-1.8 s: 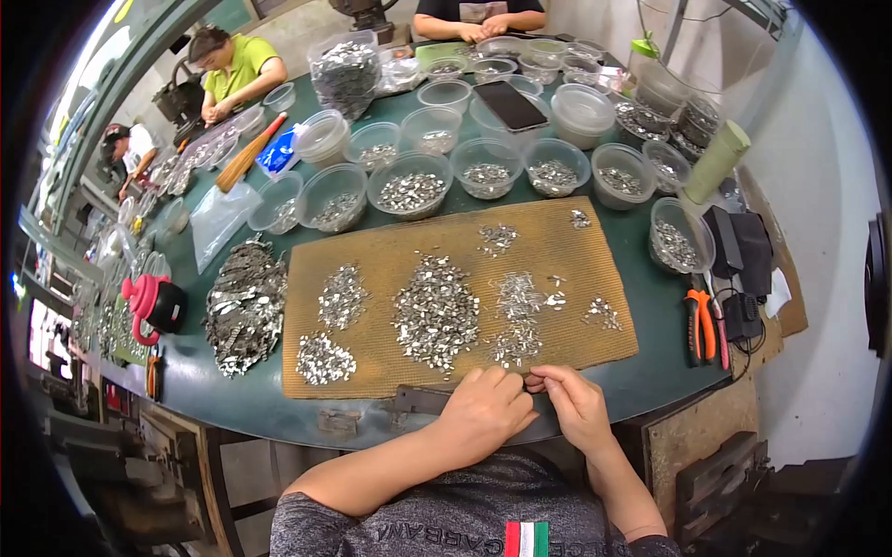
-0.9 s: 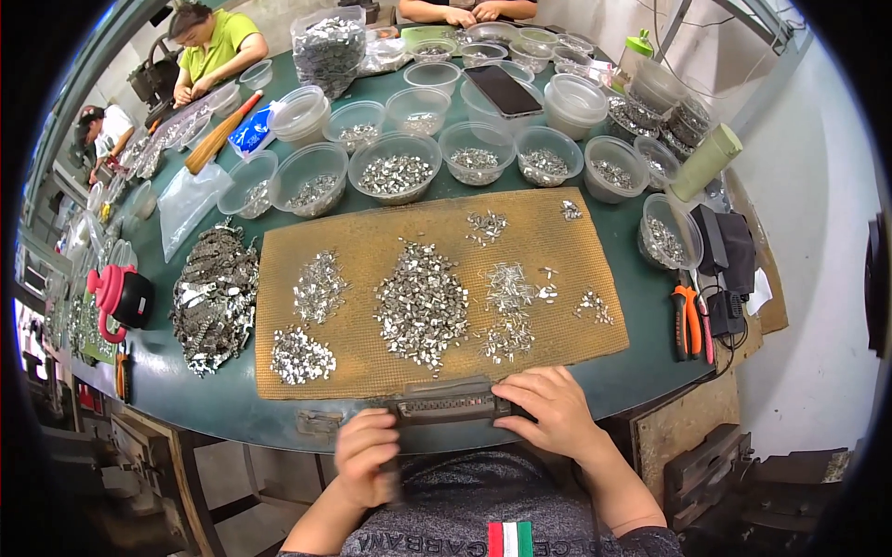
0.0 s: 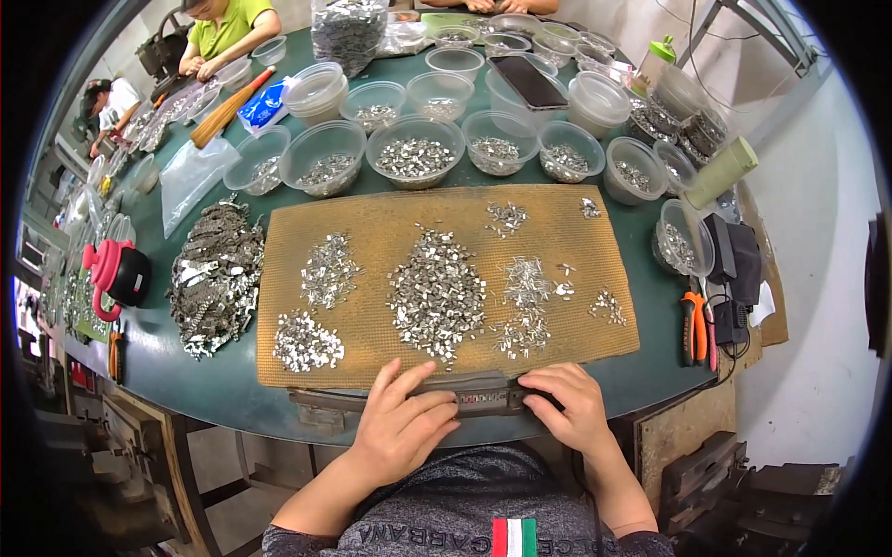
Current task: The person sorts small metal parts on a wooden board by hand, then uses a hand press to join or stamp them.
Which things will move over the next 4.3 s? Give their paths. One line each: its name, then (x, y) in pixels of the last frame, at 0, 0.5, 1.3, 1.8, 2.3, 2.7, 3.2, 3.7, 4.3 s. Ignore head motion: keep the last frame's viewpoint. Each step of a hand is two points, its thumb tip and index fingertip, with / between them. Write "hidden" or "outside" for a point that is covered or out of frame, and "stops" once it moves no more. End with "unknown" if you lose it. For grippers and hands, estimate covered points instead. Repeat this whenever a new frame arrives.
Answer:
metal link watch band strip: (471, 397) (332, 352) (199, 267) hidden hidden hidden hidden hidden hidden
left hand: (451, 422)/(451, 409) (320, 364)/(314, 345) (230, 294)/(221, 272) (422, 412)/(428, 397) (422, 408)/(428, 393) (421, 409)/(428, 396) (425, 408)/(431, 393) stops
right hand: (523, 401)/(523, 381) (528, 388)/(526, 379) (529, 389)/(529, 380) (552, 372)/(553, 359) (568, 299)/(576, 300) (569, 307)/(575, 304) (516, 406)/(516, 395) (516, 406)/(512, 396) (520, 413)/(518, 397)

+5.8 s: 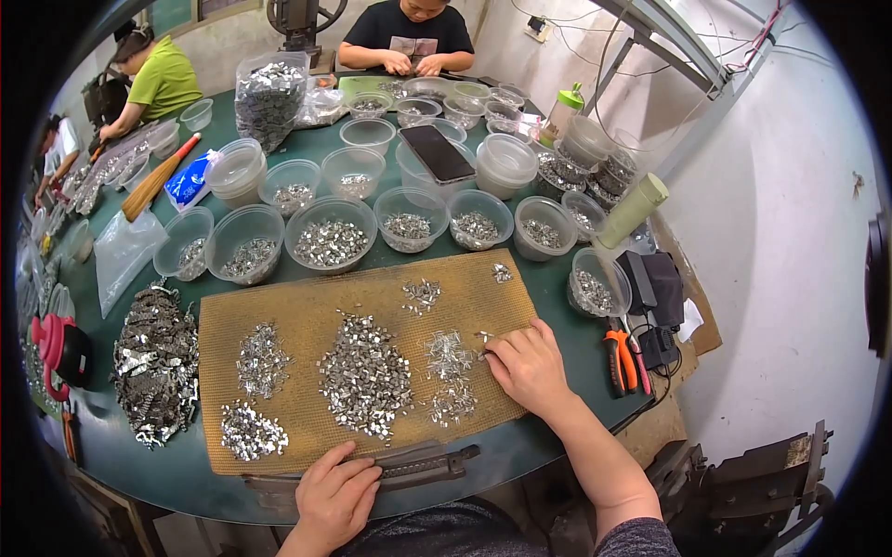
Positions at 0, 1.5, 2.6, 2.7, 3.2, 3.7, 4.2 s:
left hand: (372, 482)/(374, 473) (375, 482)/(378, 471) (376, 482)/(378, 471) (375, 482)/(378, 471) (371, 482)/(377, 474) (402, 449)/(413, 436) (506, 386)/(512, 376)
right hand: (491, 357)/(491, 348) (499, 369)/(487, 362) (499, 363)/(482, 352) (501, 366)/(486, 351) (527, 403)/(515, 385) (549, 415)/(544, 399) (554, 385)/(558, 379)

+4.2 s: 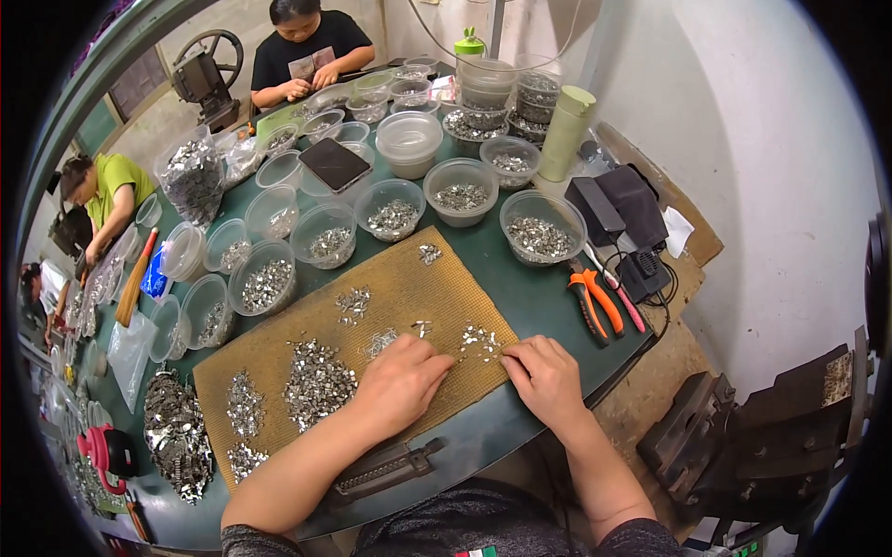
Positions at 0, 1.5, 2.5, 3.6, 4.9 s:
dark metal assembly jig with lever: (381, 472) (381, 472) (395, 465) (401, 467) (380, 471)
left hand: (444, 376)/(449, 363) (451, 370)/(450, 360) (387, 477)/(382, 469) (400, 475)/(385, 463) (349, 489)/(340, 477)
right hand: (505, 359)/(508, 352) (513, 360)/(517, 356) (409, 473)/(399, 465) (492, 361)/(497, 356) (396, 475)/(385, 468)

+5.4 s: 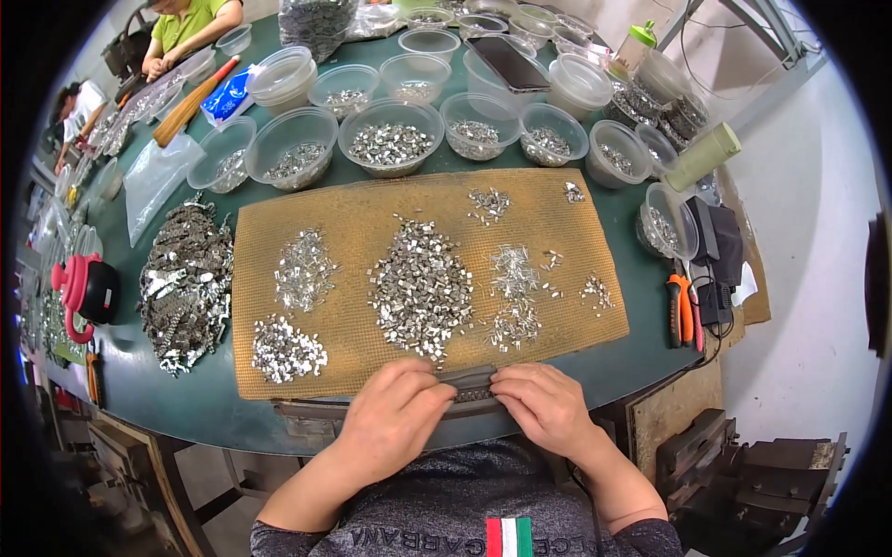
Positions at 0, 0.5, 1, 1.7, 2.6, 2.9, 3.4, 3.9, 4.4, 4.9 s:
dark metal assembly jig with lever: (466, 393) (434, 403) (434, 403) (434, 403) (434, 403) (434, 403) (471, 390) (459, 393) (433, 406) (433, 406)
left hand: (444, 405)/(448, 390) (291, 392)/(286, 384) (292, 393)/(285, 383) (304, 381)/(300, 371) (297, 377)/(294, 372) (347, 388)/(339, 381) (456, 412)/(460, 400) (437, 412)/(445, 400) (302, 384)/(301, 375) (312, 387)/(310, 378)
right hand: (501, 395)/(498, 385) (403, 384)/(382, 375) (390, 377)/(348, 363) (347, 354)/(348, 351) (461, 386)/(457, 383) (480, 406)/(475, 398) (484, 404)/(481, 395) (475, 404)/(474, 392) (416, 394)/(406, 385) (349, 366)/(349, 361)

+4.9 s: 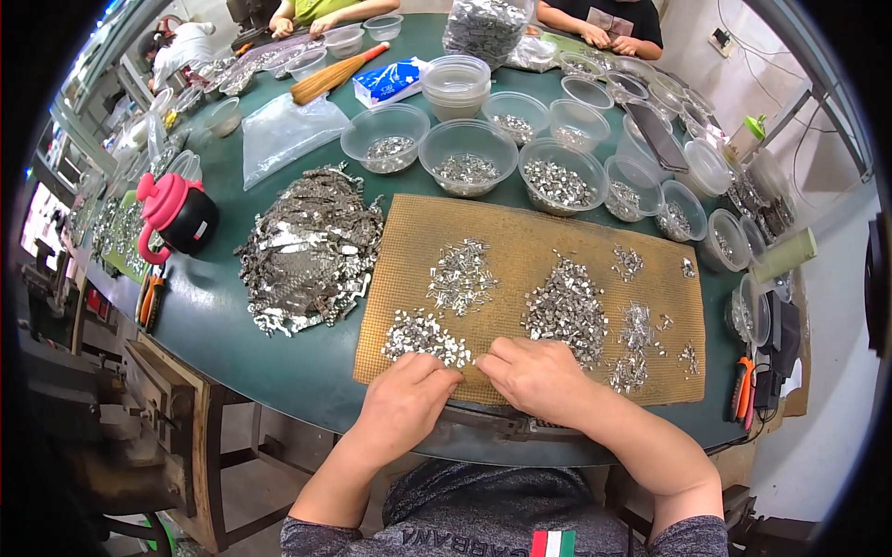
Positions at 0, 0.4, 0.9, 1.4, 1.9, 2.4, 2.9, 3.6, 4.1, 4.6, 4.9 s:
left hand: (452, 386)/(456, 377) (459, 381)/(455, 381) (461, 378)/(459, 379) (453, 382)/(452, 377) (452, 382)/(450, 378) (455, 380)/(455, 377) (547, 429)/(556, 421) (473, 390)/(479, 380) (447, 383)/(454, 376) (452, 373)/(453, 365) (451, 382)/(458, 373)
right hand: (494, 374)/(497, 370) (521, 383)/(525, 375) (583, 433)/(588, 424) (561, 416)/(558, 406) (477, 362)/(487, 357) (561, 395)/(564, 389) (576, 432)/(579, 424) (568, 430)/(578, 422) (488, 377)/(486, 369) (471, 361)/(483, 356) (475, 364)/(477, 355)

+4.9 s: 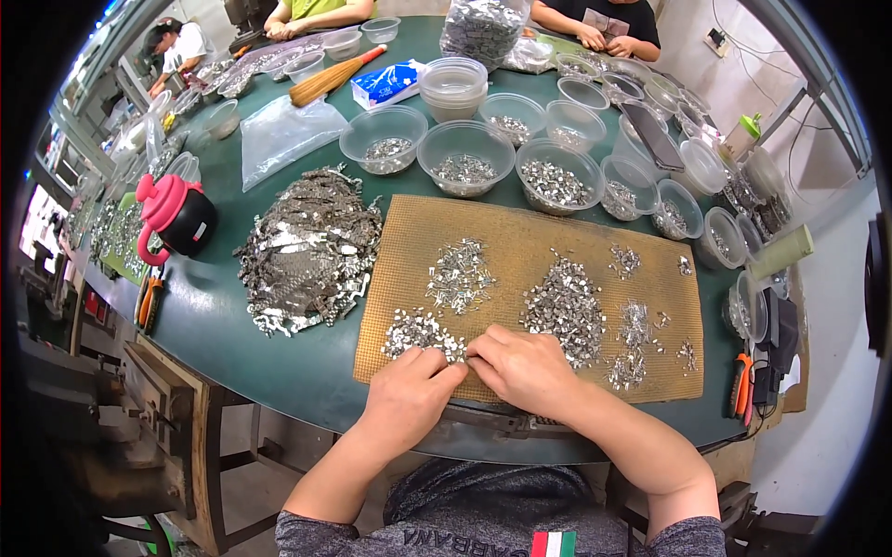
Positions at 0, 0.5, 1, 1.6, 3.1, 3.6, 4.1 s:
right hand: (474, 363)/(476, 353) (475, 366)/(481, 360) (570, 423)/(573, 417) (567, 428)/(573, 420) (559, 416)/(563, 407) (563, 430)/(563, 420) (568, 425)/(569, 417)

